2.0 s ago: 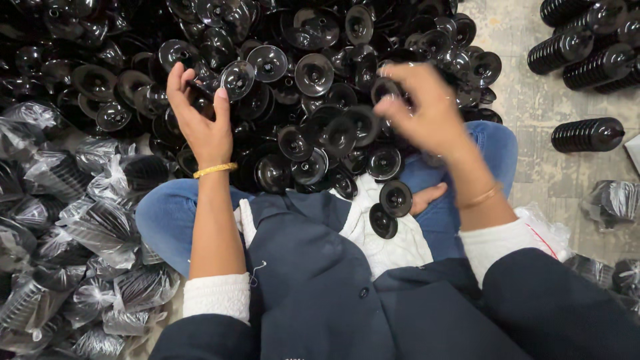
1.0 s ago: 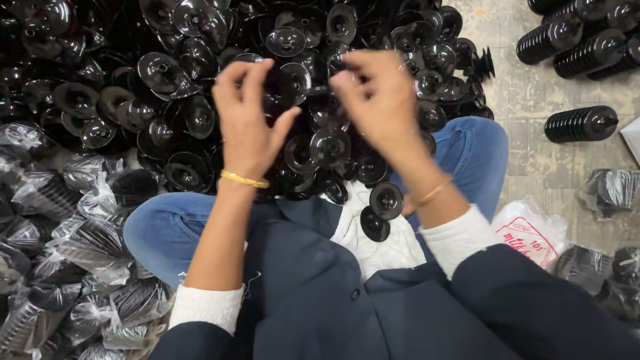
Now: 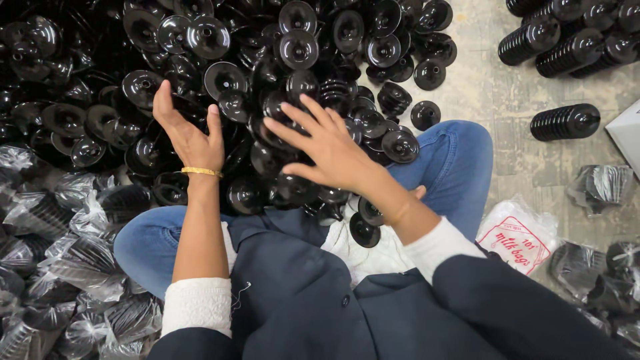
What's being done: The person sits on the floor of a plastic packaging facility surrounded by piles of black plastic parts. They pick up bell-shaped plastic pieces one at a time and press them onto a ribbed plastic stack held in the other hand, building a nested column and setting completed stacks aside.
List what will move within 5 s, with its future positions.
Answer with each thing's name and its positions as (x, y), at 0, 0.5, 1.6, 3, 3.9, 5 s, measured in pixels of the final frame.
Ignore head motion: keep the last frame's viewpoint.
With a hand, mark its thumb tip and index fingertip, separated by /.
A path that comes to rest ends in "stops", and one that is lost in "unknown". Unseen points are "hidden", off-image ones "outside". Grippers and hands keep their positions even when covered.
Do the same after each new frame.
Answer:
left hand: (213, 108)/(165, 86) (217, 110)/(172, 81) (342, 98)/(327, 62) (347, 66)/(342, 65) (350, 83)/(320, 51) (362, 19)/outside
right hand: (287, 171)/(271, 121) (386, 89)/(393, 66) (393, 105)/(411, 78) (381, 106)/(375, 75) (377, 112)/(396, 75) (372, 120)/(392, 105)

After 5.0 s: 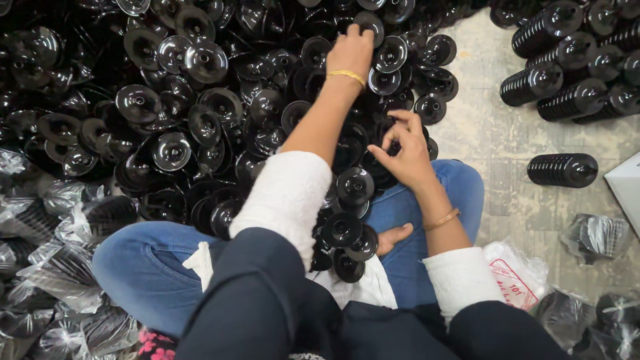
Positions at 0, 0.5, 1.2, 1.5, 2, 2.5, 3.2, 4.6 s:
ribbed stack of black plastic pieces: hidden hidden (258, 153) (265, 153) (259, 157) (252, 154) (260, 148) (245, 150)
left hand: (368, 47)/(366, 28) (241, 93)/(228, 93) (257, 165)/(251, 131) (256, 160)/(262, 130) (251, 153)/(259, 129) (251, 158)/(247, 124) (273, 164)/(248, 121) (255, 157)/(237, 122)
right hand: (370, 148)/(389, 136) (370, 136)/(395, 110) (329, 151)/(324, 126) (268, 141)/(265, 129) (286, 159)/(273, 142) (339, 98)/(333, 82) (283, 159)/(274, 144) (276, 137)/(260, 120)

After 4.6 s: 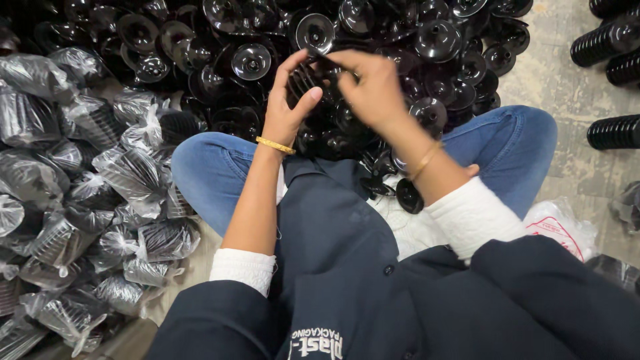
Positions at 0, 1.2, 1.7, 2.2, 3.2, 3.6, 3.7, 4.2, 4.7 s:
ribbed stack of black plastic pieces: (310, 82) (317, 87) (312, 88) (292, 79) (309, 90) (307, 82) (312, 79) (304, 84) (316, 90)
left hand: (318, 91)/(304, 53) (307, 74)/(309, 57) (295, 72)/(304, 50) (271, 65)/(275, 50) (294, 75)/(303, 51) (287, 68)/(295, 55) (291, 69)/(297, 57) (276, 63)/(303, 46) (291, 68)/(310, 43)
right hand: (343, 70)/(332, 51) (390, 65)/(388, 46) (337, 80)/(330, 69) (323, 50)/(316, 35) (317, 72)/(307, 46) (339, 54)/(335, 42) (335, 62)/(330, 43) (328, 45)/(323, 32) (347, 81)/(327, 66)

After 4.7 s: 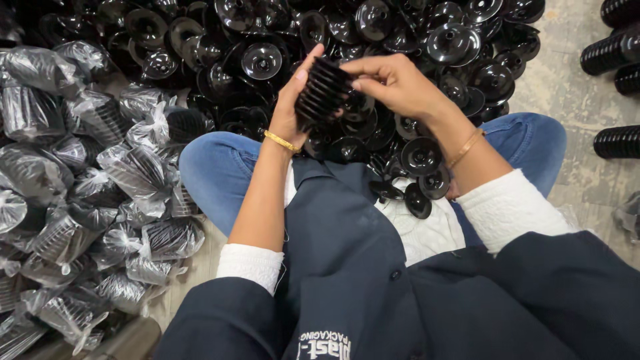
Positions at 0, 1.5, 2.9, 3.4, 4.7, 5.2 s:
ribbed stack of black plastic pieces: (323, 92) (338, 102) (339, 99) (429, 77) (615, 56) outside
left hand: (299, 70)/(318, 44) (301, 65)/(342, 59) (303, 64)/(343, 60) (346, 81)/(351, 52) (288, 112)/(290, 90) (282, 115)/(287, 88)
right hand: (355, 84)/(335, 69) (374, 100)/(360, 63) (347, 118)/(365, 58) (395, 108)/(436, 56) (548, 70)/(606, 67) (542, 139)/(555, 137)

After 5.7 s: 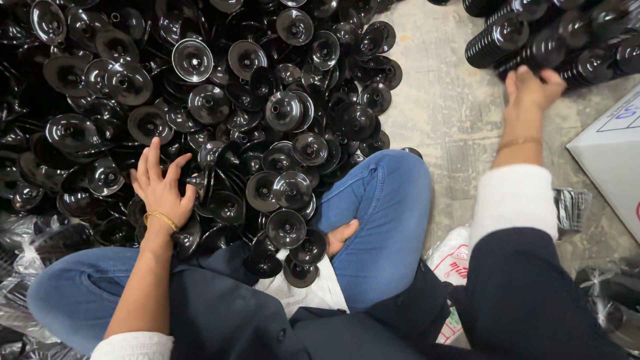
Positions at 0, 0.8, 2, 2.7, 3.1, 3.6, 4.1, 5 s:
ribbed stack of black plastic pieces: (533, 54) (544, 35) hidden hidden hidden hidden hidden hidden
ribbed stack of black plastic pieces: hidden hidden hidden (187, 151) (194, 157) (206, 162) (199, 158) (206, 158)
left hand: (193, 184)/(189, 157) (205, 179)/(199, 154) (205, 144)/(202, 140) (199, 164)/(172, 139) (200, 154)/(185, 137) (194, 160)/(190, 141) (181, 156)/(184, 135) (204, 160)/(201, 129)
right hand: (519, 61)/(553, 56) (423, 48)/(429, 24) (315, 140)/(311, 119) (282, 157)/(272, 138) (281, 147)/(269, 132) (284, 138)/(268, 127) (262, 151)/(258, 136) (236, 179)/(210, 156)

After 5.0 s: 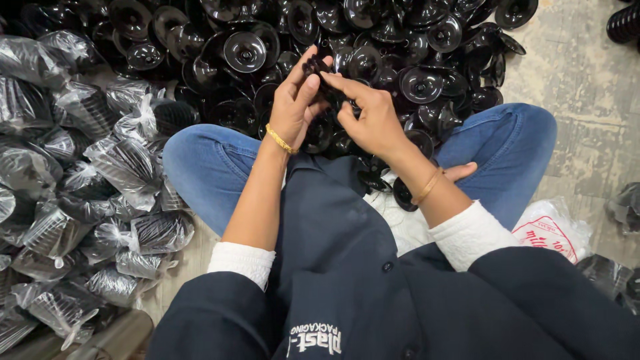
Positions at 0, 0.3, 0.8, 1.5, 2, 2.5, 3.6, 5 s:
ribbed stack of black plastic pieces: (320, 76) (322, 72) (334, 76) (322, 72) (329, 72) (325, 70) (356, 75) (392, 126)
left hand: (318, 77)/(315, 47) (328, 79)/(316, 41) (339, 91)/(328, 46) (339, 91)/(324, 46) (335, 86)/(323, 42) (337, 89)/(322, 46) (360, 98)/(359, 44) (371, 108)/(390, 91)
right hand: (346, 104)/(331, 73) (402, 98)/(408, 68) (354, 85)/(345, 61) (374, 65)/(375, 48) (351, 86)/(343, 63) (354, 65)/(369, 55) (375, 43)/(380, 2) (429, 157)/(415, 121)

